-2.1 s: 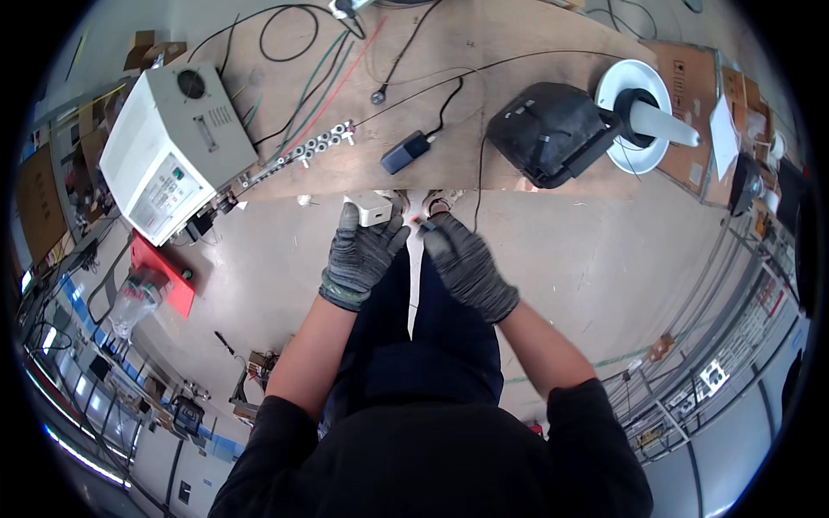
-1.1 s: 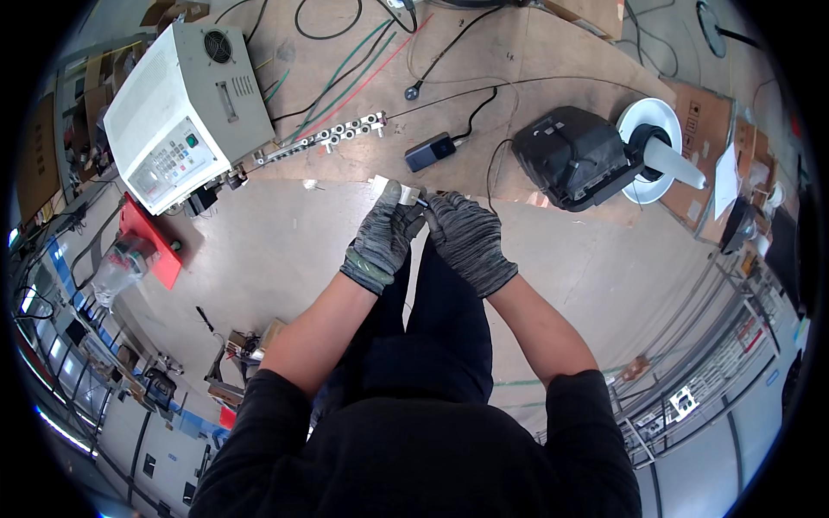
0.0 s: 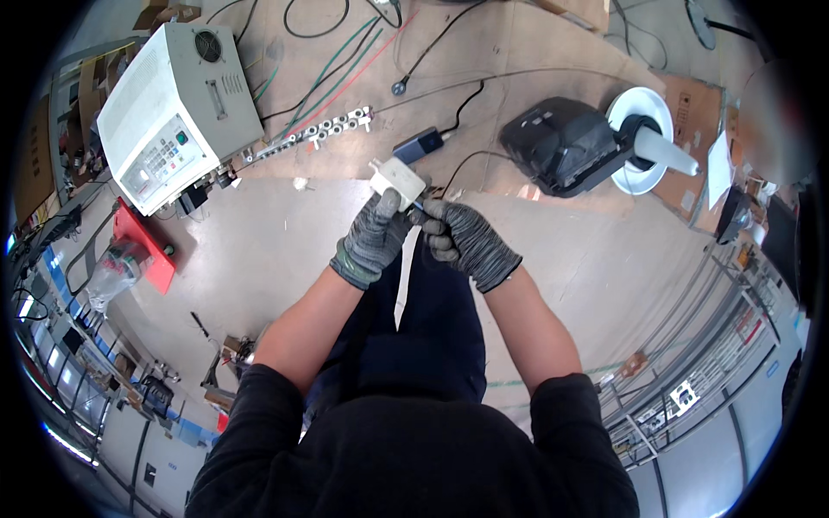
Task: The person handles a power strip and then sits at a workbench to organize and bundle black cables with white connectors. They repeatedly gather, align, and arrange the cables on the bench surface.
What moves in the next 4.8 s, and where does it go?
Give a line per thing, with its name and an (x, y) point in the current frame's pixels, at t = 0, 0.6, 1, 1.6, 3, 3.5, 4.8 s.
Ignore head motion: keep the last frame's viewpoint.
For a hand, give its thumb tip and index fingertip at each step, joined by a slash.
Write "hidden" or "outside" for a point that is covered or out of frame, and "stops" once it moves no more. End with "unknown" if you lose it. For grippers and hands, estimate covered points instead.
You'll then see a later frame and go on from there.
white power adapter: (398, 183) (413, 149) (426, 102) outside outside outside (487, 19)
black charging cable: (461, 164) (468, 131) (445, 183) (462, 29) (470, 35) (464, 36) (444, 111)
left hand: (388, 195)/(420, 180) (409, 158)/(428, 146) (422, 107)/(436, 99) (377, 13)/(378, 9) outside/(398, 0) outside (400, 3)/outside
right hand: (426, 202)/(419, 221) (421, 170)/(424, 155) (432, 115)/(437, 96) outside outside outside (488, 9)/(500, 18)

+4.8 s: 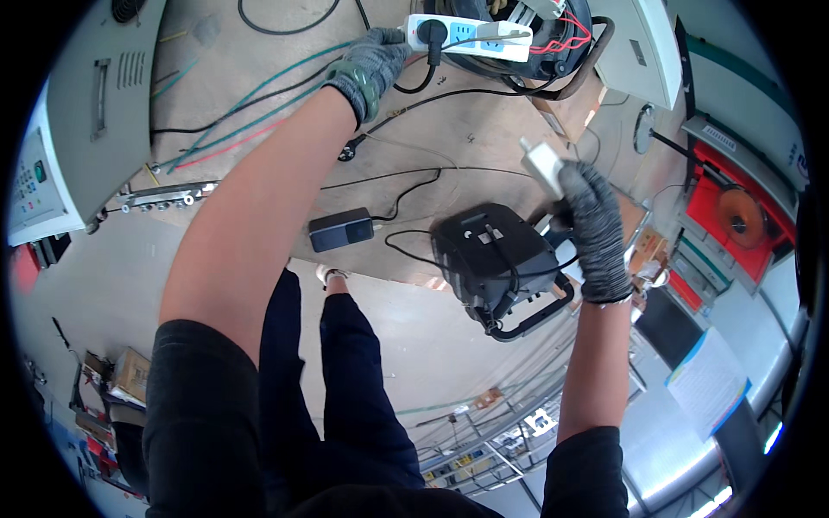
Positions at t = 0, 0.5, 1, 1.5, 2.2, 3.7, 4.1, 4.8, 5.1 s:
white power adapter: (545, 168) (430, 157) (421, 103) (427, 114) (448, 114) (481, 60) (475, 49) (486, 56) (481, 63)
black charging cable: (434, 263) (415, 232) (465, 185) (482, 193) (491, 196) (507, 187) (509, 170) (496, 160) (498, 172)
white and blue power strip: (469, 38) (469, 34) (477, 39) (481, 37) (468, 43) (476, 50) (473, 44) (484, 52) (493, 53)
black plug with cord: (431, 32) (431, 32) (436, 40) (438, 39) (317, 31) (250, 91) stops
left hand: (419, 45)/(412, 34) (424, 43)/(406, 17) (420, 49)/(421, 12) (434, 66)/(435, 20) (318, 55)/(302, 16) (439, 61)/(427, 40) (441, 56)/(428, 36) (450, 65)/(454, 51) (445, 73)/(443, 49)
right hand: (564, 168)/(555, 169) (454, 131)/(449, 137) (437, 50)/(451, 56) (437, 50)/(463, 55) (451, 90)/(481, 63) (468, 74)/(505, 72) (464, 56)/(504, 58) (467, 56)/(500, 65) (469, 58)/(500, 72)

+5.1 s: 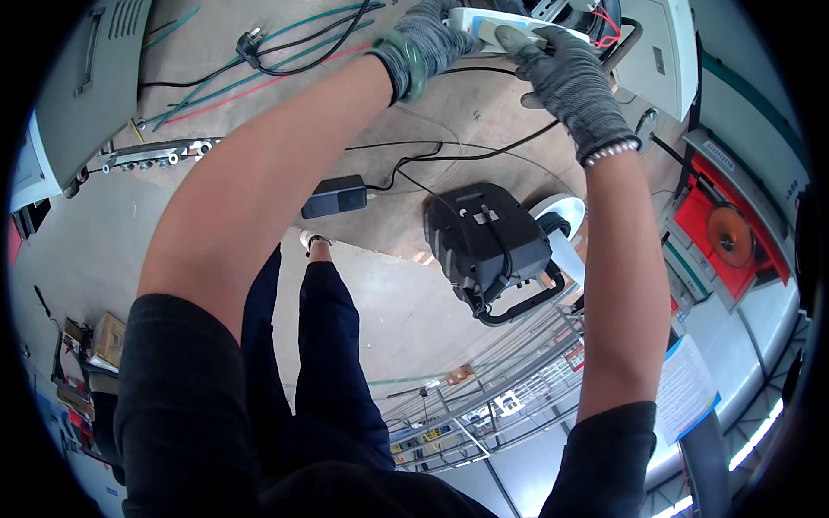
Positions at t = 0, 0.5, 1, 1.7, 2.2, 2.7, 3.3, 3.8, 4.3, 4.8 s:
white power adapter: (505, 36) (504, 49) (499, 45) outside outside outside hidden hidden hidden hidden
black charging cable: (505, 150) (500, 160) (495, 154) (376, 123) (376, 123) (376, 123) hidden hidden hidden hidden
white and blue power strip: (517, 28) (515, 34) (520, 32) (502, 14) (512, 18) (512, 18) (512, 18) hidden hidden hidden
left hand: (460, 42)/(460, 17) (467, 54)/(459, 20) (479, 66)/(473, 29) outside (228, 143)/(229, 141) (202, 378)/(198, 371) (195, 432)/(192, 425) (210, 426)/(210, 422) (171, 417)/(172, 413) (101, 408)/(102, 404)
right hand: (496, 29)/(522, 49) (496, 56)/(525, 53) (480, 53)/(522, 43) (551, 181)/(579, 149) (410, 374)/(413, 368) (422, 362)/(420, 358) (353, 384)/(358, 372) (192, 378)/(194, 363) (60, 371)/(54, 361) unknown

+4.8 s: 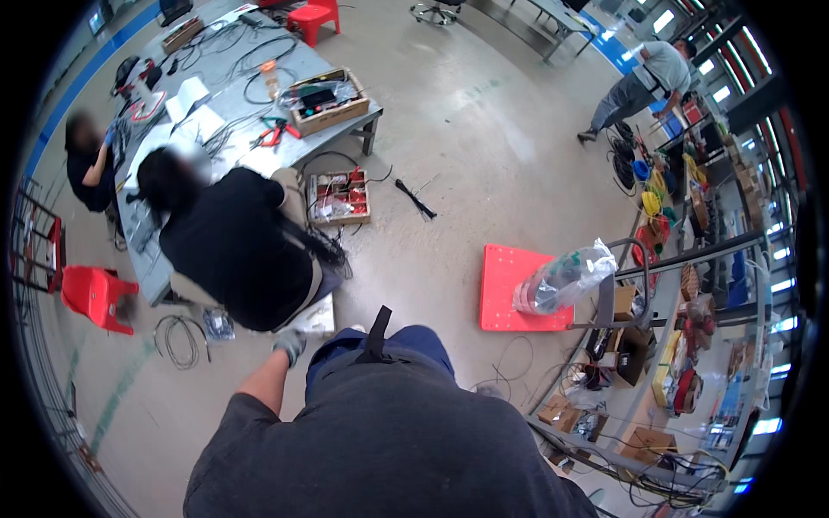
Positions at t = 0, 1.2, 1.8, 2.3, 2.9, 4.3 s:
red plastic chair: (313, 17) (313, 17) (313, 17) (313, 17) (283, 4) (269, 36)
left hand: (285, 342)/(283, 340) (386, 19)/(382, 21) (339, 54)/(339, 58) outside/(263, 1) outside (268, 12)/(265, 21)
right hand: (449, 385)/(451, 385) (468, 84)/(472, 88) outside outside outside (281, 4)/(278, 7)

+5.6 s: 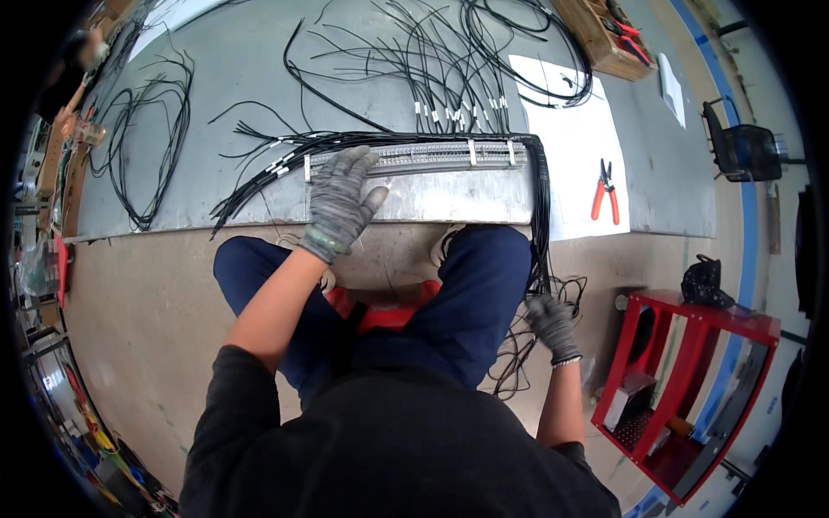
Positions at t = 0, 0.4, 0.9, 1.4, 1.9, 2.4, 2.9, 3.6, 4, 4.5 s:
black cable bundle with white labels: (414, 137) (425, 138) (423, 137) (422, 134) (428, 135) (440, 136) (420, 132) stops
left hand: (385, 192)/(379, 156) (411, 176)/(410, 142) (406, 174)/(409, 140) (390, 133)/(393, 115) (404, 135)/(404, 119) (416, 174)/(423, 141) (402, 141)/(404, 111) (405, 140)/(400, 133) stops
right hand: (528, 313)/(527, 311) (544, 182)/(555, 170) (540, 187)/(548, 175) (542, 187)/(550, 177) (541, 187)/(550, 178) (535, 185)/(545, 175) (537, 184)/(547, 174) (539, 186)/(547, 176) (481, 140)/(483, 130) (434, 136)/(439, 135)

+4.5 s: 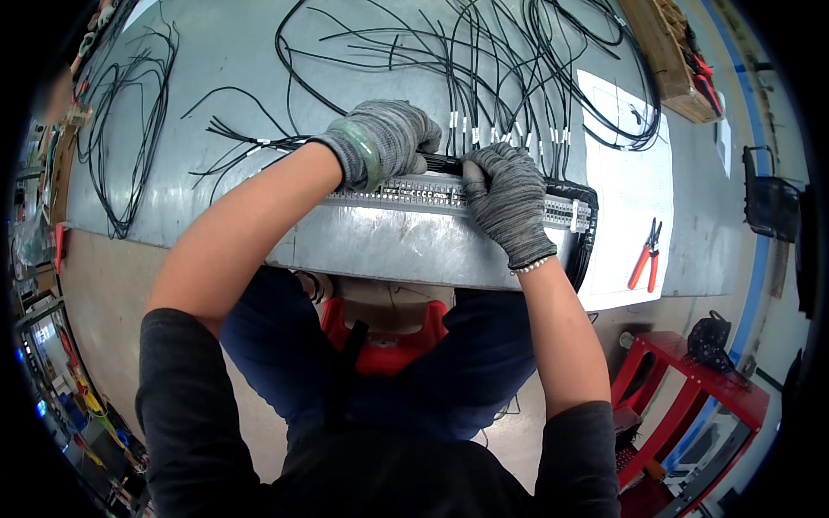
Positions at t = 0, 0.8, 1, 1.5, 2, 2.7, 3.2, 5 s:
black cable bundle with white labels: (446, 163) (452, 148) (455, 148) (447, 155) (441, 153) (427, 153) (401, 150) (416, 150)
left hand: (419, 165)/(418, 150) (439, 153)/(436, 133) (436, 153)/(434, 137) (423, 142)/(422, 131) (430, 133)/(428, 120) (252, 10)/outside (240, 179)/(236, 165) (260, 200)/(269, 192)
right hand: (467, 166)/(472, 162) (468, 158)/(468, 145) (467, 159)/(469, 145) (465, 158)/(468, 152) (463, 158)/(465, 151) (468, 160)/(468, 151) (476, 160)/(478, 152) (478, 160)/(481, 151)

